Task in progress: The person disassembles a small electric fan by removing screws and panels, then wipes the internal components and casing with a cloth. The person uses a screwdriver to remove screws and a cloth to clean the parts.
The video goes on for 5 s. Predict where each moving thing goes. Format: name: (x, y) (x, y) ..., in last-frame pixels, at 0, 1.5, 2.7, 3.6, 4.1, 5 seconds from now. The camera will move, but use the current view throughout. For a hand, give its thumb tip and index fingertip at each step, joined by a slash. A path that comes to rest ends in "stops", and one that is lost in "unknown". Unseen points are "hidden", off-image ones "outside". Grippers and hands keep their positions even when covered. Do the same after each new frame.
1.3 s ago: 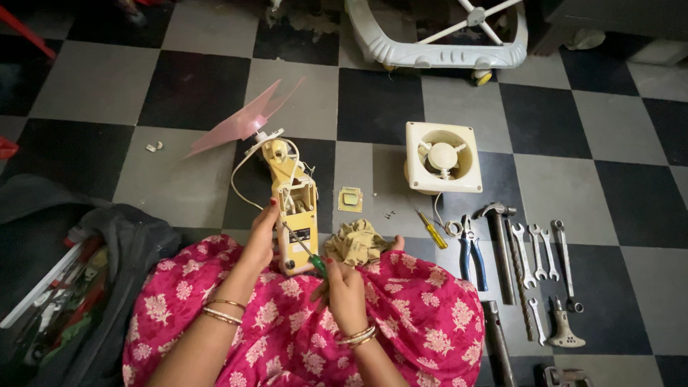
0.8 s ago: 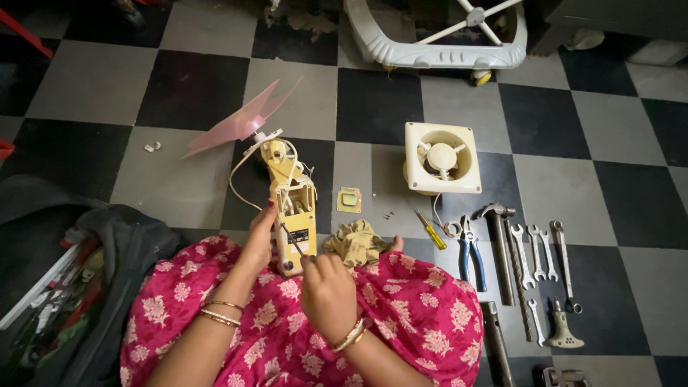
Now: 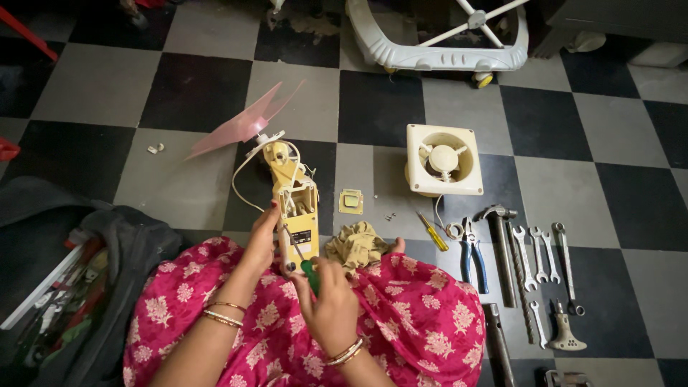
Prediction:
cream plastic fan base cover: (300, 240) (302, 239) (303, 242) (298, 242) (301, 221) (300, 241)
green-handled screwdriver: (306, 267) (321, 256) (300, 266) (406, 204) (398, 207) (398, 207)
right hand: (305, 270)/(315, 263) (331, 267)/(332, 256) (313, 284)/(308, 282) (407, 215)/(420, 211) (290, 243)/(293, 226) (351, 200)/(352, 191)

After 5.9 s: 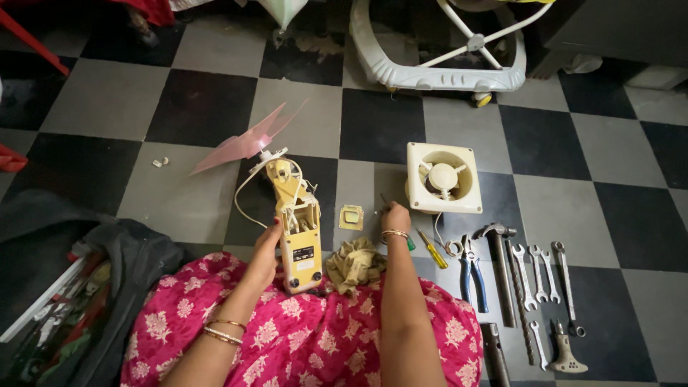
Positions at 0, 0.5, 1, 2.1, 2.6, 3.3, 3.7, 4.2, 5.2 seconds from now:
small cream fan with pink blades: (291, 200) (291, 195) (292, 181) (295, 182) (291, 189) (283, 191) (282, 191) (281, 193) (274, 188)
cream plastic fan base cover: (303, 256) (303, 255) (318, 235) (313, 236) (333, 225) (392, 212) (429, 202) (443, 167) (363, 219)
left hand: (277, 222)/(288, 220) (276, 221)/(289, 220) (271, 212)/(294, 210) (294, 228)/(316, 232) (288, 225)/(318, 225) (282, 228)/(306, 229) (283, 229)/(304, 229) (281, 229)/(306, 232) (249, 221)/(251, 208)
right hand: (385, 206)/(384, 204) (390, 197)/(389, 191) (300, 284)/(346, 242) (292, 273)/(334, 247) (327, 268)/(362, 229) (420, 236)/(393, 216) (452, 233)/(431, 206) (432, 195)/(447, 179) (392, 240)/(354, 227)

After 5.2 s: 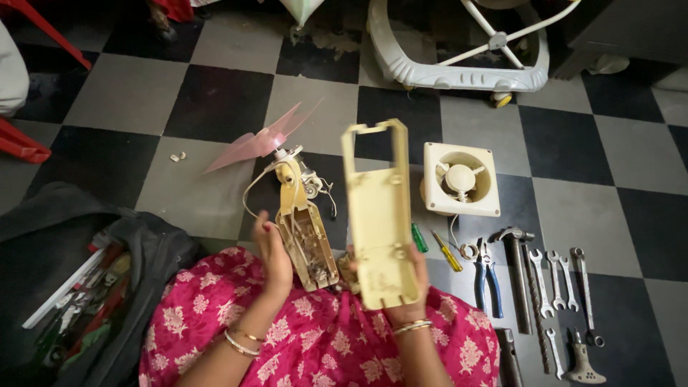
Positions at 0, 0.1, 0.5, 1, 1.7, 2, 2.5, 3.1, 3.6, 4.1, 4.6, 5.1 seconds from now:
cream plastic fan base cover: (381, 224) (346, 233) (283, 247) (293, 246) (303, 239) (320, 259) (308, 243) (317, 306) (320, 258) (327, 281) stops
beige cleaning cloth: (347, 269) (349, 269) (354, 271) (360, 244) (313, 267) (343, 257) (312, 290) (370, 233) (326, 298) (359, 220) (379, 262) (374, 241)
left hand: (265, 221)/(266, 207) (268, 241)/(266, 206) (236, 256)/(298, 212) (239, 242)/(308, 213) (264, 233)/(321, 220) (290, 248)/(335, 221) (280, 247)/(318, 213) (324, 258)/(343, 246) (285, 230)/(345, 234) (312, 250)/(354, 268) (319, 248)/(351, 259) (335, 265)/(341, 261)
right hand: (410, 245)/(371, 230) (377, 249)/(350, 242) (352, 258)/(360, 237) (370, 251)/(368, 238) (302, 298)/(296, 285) (349, 268)/(336, 258) (319, 322)/(309, 320) (323, 275)/(333, 250) (337, 304)/(328, 276) (350, 274)/(351, 235) (371, 261)/(386, 241) (369, 263)/(370, 249)

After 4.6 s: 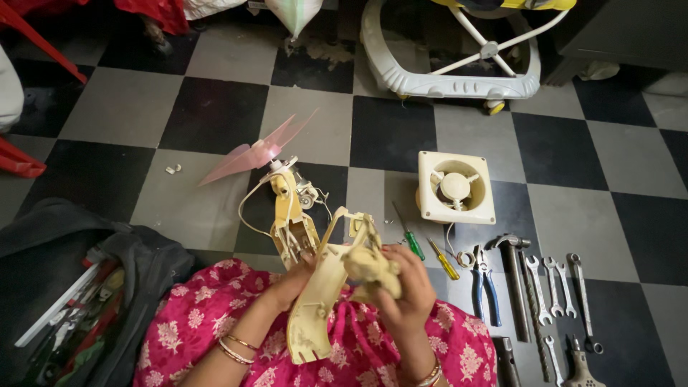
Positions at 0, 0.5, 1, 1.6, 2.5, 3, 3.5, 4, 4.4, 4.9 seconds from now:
cream plastic fan base cover: (321, 288) (319, 288) (320, 279) (321, 273) (302, 259) (306, 265) (318, 269) (366, 275) (375, 268) (386, 257)
beige cleaning cloth: (372, 269) (368, 247) (365, 238) (317, 268) (305, 290) (368, 267) (307, 305) (399, 250) (430, 251) (440, 250)
left hand: (312, 254)/(345, 265) (330, 271)/(335, 267) (326, 259)/(335, 248) (286, 240)/(327, 223) (275, 236)/(307, 212) (273, 230)/(309, 213) (268, 223)/(283, 219) (345, 285)/(343, 271) (346, 303)/(345, 306) (344, 279)/(353, 281)
right hand: (364, 267)/(379, 248) (363, 269)/(364, 255) (346, 280)/(348, 256) (320, 291)/(318, 264) (297, 323)/(295, 309) (368, 263)/(367, 272) (306, 305)/(309, 296) (399, 242)/(395, 236) (438, 246)/(430, 240) (447, 245)/(445, 236)

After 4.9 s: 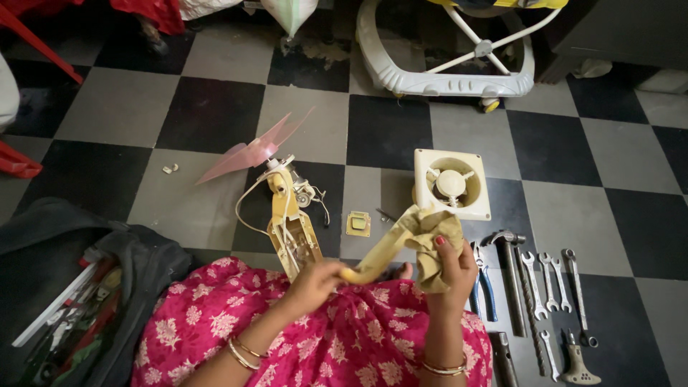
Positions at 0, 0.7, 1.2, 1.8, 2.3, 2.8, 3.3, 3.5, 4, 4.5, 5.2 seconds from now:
cream plastic fan base cover: (383, 254) (336, 232) (331, 207) (350, 232) (346, 241) (346, 261) (353, 267) (339, 218) (368, 214) (473, 178) (456, 182)
beige cleaning cloth: (435, 245) (349, 223) (298, 262) (313, 269) (392, 222) (386, 212) (411, 248) (392, 258) (348, 282) hidden hidden
left hand: (342, 277)/(351, 278) (309, 256)/(311, 240) (281, 237)/(285, 230) (294, 252)/(299, 242) (283, 257)/(290, 245) (289, 267)/(295, 258) (286, 271)/(294, 268) (270, 242)/(279, 232) (318, 255)/(328, 245) (327, 255)/(331, 255) (256, 225)/(255, 224)
right hand: (442, 240)/(440, 231) (333, 237)/(342, 218) (315, 266)/(304, 253) (326, 281)/(317, 272) (398, 236)/(394, 218) (380, 222)/(376, 210) (420, 215)/(414, 222) (411, 234)/(411, 222) (337, 264)/(336, 254) (453, 207)/(453, 213) (444, 204)/(447, 199)

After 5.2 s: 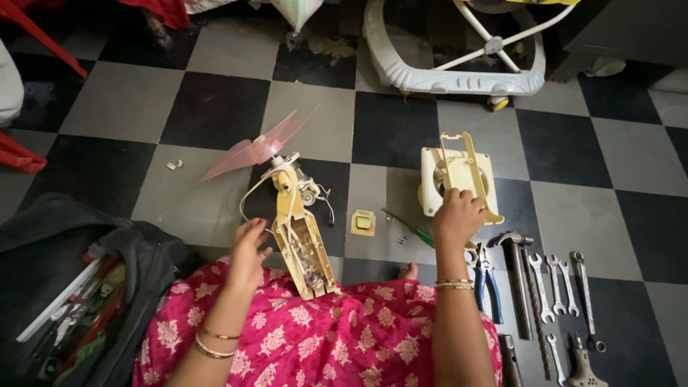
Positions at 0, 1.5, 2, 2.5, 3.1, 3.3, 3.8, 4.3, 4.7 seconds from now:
beige cleaning cloth: hidden (300, 204) (301, 210) (321, 267) (316, 262) (290, 219) (303, 279) (299, 281) (374, 298)
left hand: (260, 221)/(259, 220) (266, 229)/(300, 216) (271, 224)/(310, 214) (270, 224)/(310, 219) (270, 227)/(310, 221) (276, 232)/(310, 231) (281, 235)/(302, 232) (280, 232)/(301, 229) (277, 225)/(307, 222)
right hand: (451, 203)/(454, 197) (302, 227)/(297, 198) (314, 247)/(301, 223) (314, 292)/(314, 261) (313, 281)/(306, 263) (279, 249)/(272, 221) (285, 304)/(294, 281) (292, 307)/(296, 280) (352, 321)/(348, 313)

